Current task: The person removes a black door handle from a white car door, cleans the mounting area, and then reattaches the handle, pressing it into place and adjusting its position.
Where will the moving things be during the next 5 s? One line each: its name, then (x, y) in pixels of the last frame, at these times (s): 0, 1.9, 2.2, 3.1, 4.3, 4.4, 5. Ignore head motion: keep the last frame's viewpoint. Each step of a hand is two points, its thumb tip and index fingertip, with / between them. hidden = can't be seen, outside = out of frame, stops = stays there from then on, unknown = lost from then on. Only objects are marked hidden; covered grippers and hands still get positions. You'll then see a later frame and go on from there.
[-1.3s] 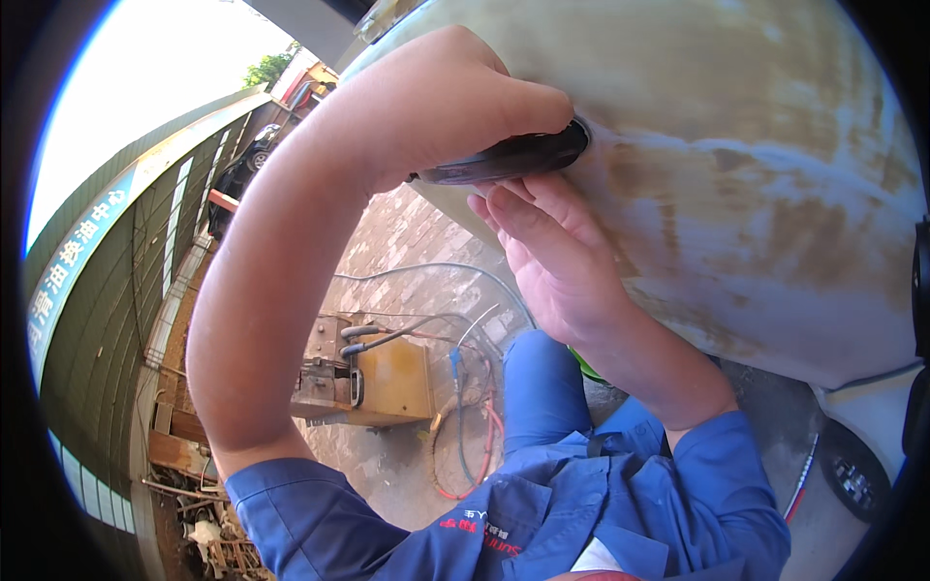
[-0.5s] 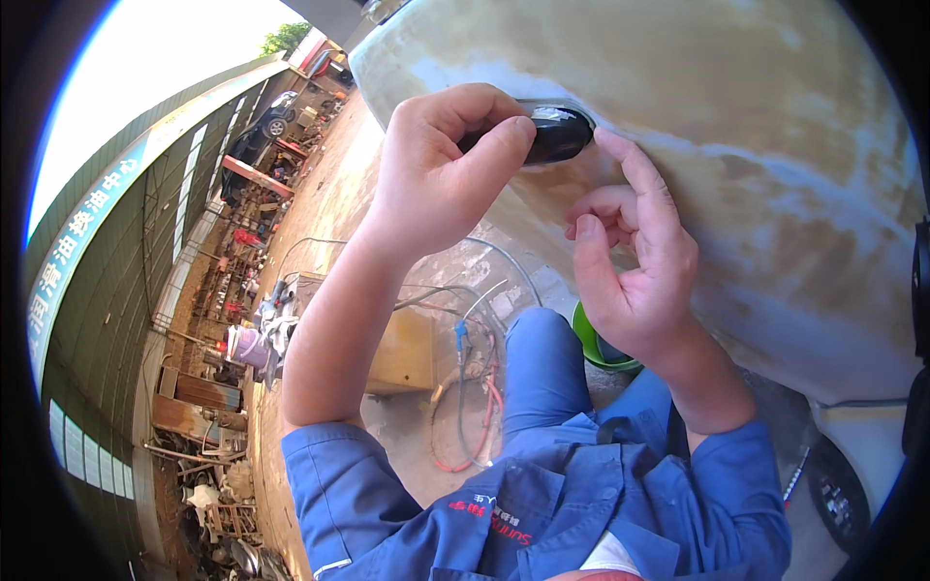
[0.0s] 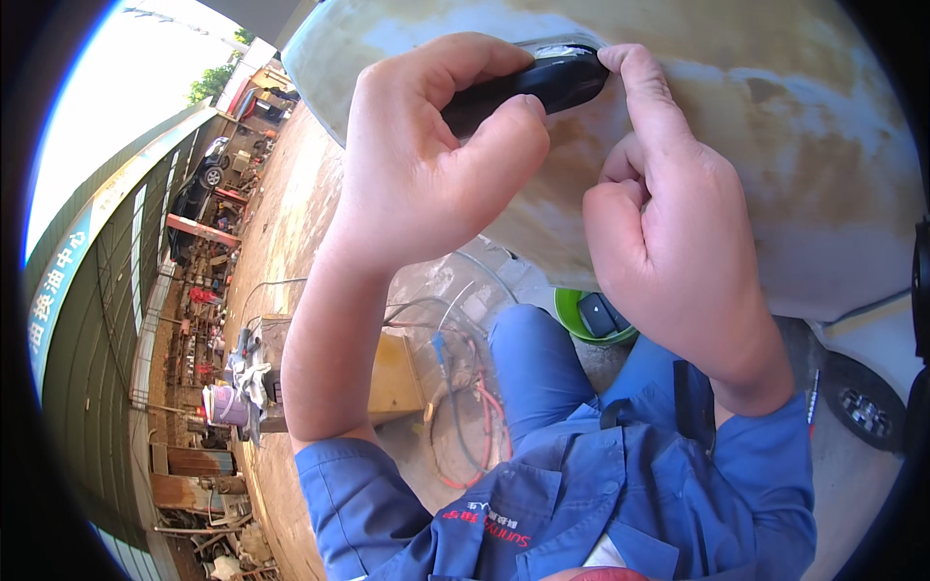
black door handle: (523, 87) hidden outside outside (493, 39) (501, 38) (489, 65)
left hand: (524, 109)/(521, 85) (504, 127)/(519, 57) (559, 145)/(479, 87) (738, 246)/(636, 52) (802, 235)/(638, 43) (809, 243)/(645, 44) (820, 341)/(687, 26)
right hand: (627, 185)/(603, 32) (622, 100)/(611, 54) outside outside (461, 50)/(527, 30) (466, 45)/(529, 29) (455, 72)/(512, 54)

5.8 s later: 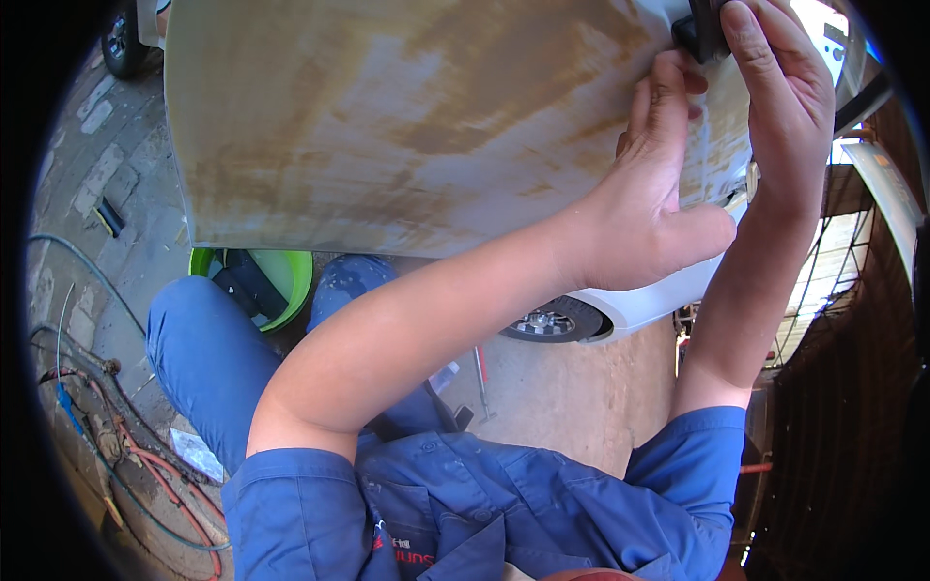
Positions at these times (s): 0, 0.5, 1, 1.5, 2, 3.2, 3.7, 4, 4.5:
black door handle: (706, 23) (706, 15) (700, 24) (687, 25) (683, 30) (676, 48) hidden hidden hidden
left hand: (721, 227)/(672, 49) (726, 234)/(669, 66) (712, 224)/(664, 52) (729, 163)/(691, 69) (720, 224)/(661, 59) (710, 210)/(656, 63) (684, 190)/(643, 52) (688, 191)/(653, 62) (685, 209)/(663, 69)
right hand: (725, 1)/(706, 26) (723, 3)/(705, 27) (720, 2)/(699, 21) (708, 1)/(700, 35) outside/(688, 27) outside/(665, 7) outside/(648, 2) outside/(645, 2) (681, 6)/(658, 15)

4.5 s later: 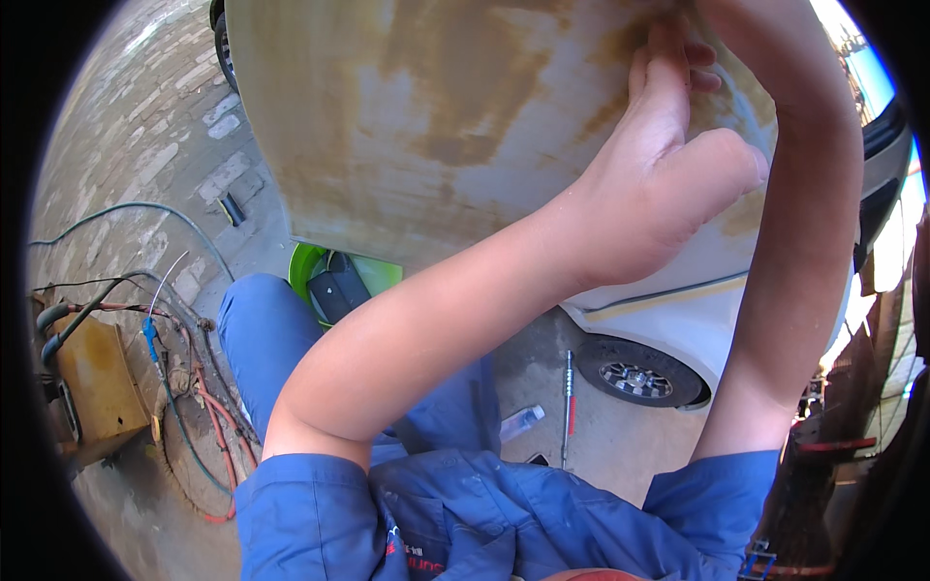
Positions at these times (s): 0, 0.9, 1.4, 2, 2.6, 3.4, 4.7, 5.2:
black door handle: hidden outside outside outside outside outside (382, 36) (376, 31)
left hand: (747, 222)/(688, 31) (725, 181)/(698, 21) (708, 78)/outside (619, 99)/outside outside (458, 4)/outside (546, 47)/(517, 104) (551, 42)/(539, 90)
right hand: outside outside outside outside (653, 20)/(684, 1) (678, 35)/outside (580, 127)/(523, 124) (590, 127)/(526, 130)

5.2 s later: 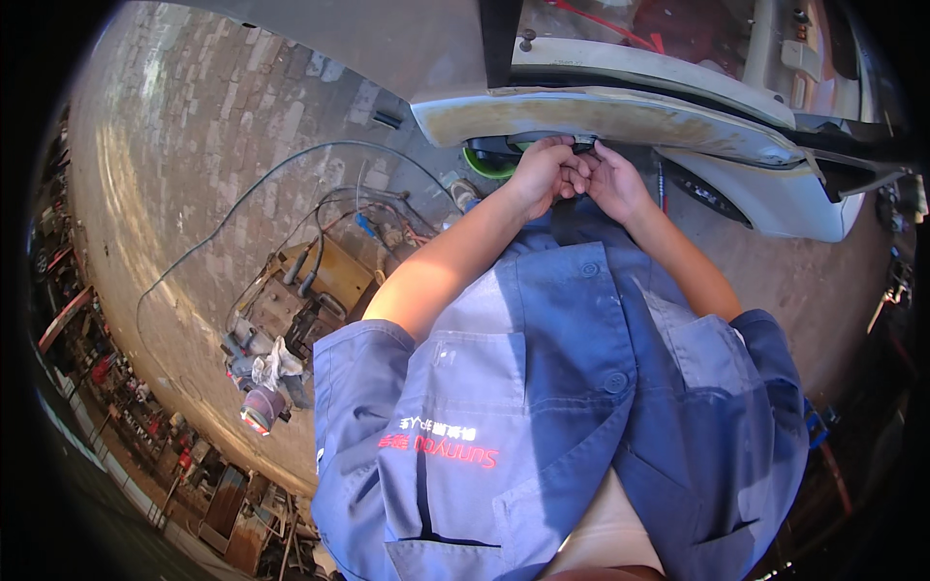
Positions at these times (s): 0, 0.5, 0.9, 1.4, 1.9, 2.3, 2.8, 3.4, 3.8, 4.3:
black door handle: (520, 144) (515, 146) (516, 146) (511, 144) (503, 148) (499, 150) (503, 150) (509, 153) (508, 151) (519, 149)
left hand: (571, 155)/(575, 141) (572, 159)/(579, 143) (567, 155)/(576, 141) (575, 140)/(577, 146) (556, 137)/(557, 141) (552, 138)/(551, 142) (555, 139)/(556, 145) (567, 168)/(572, 145) (546, 187)/(529, 144) (556, 190)/(541, 148)
right hand: (597, 141)/(575, 146) (598, 142)/(575, 152) (598, 142)/(579, 151) (590, 142)/(579, 159) (575, 145)/(560, 152) (569, 150)/(559, 152) (567, 153)/(558, 152) (571, 150)/(560, 148) (571, 147)/(570, 147) (578, 140)/(582, 140)

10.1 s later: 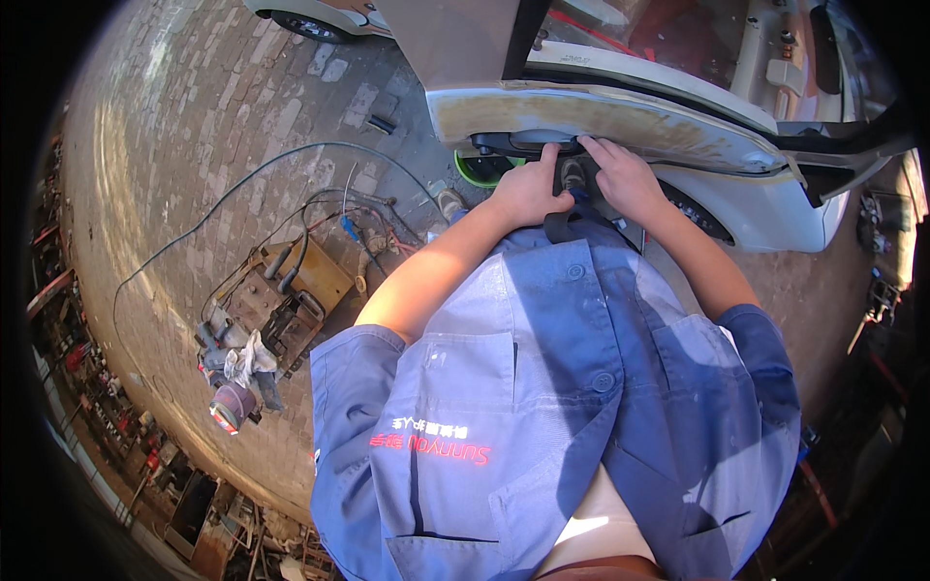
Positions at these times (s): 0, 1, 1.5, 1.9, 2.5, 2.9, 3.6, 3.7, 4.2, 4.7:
right hand: (604, 173)/(586, 139) (604, 163)/(592, 136) (580, 140)/(587, 141) (586, 143)/(591, 144) (592, 143)/(592, 149) (599, 145)/(599, 146) (584, 177)/(578, 175) (584, 178)/(578, 171) (579, 164)/(573, 143) (581, 164)/(576, 145)

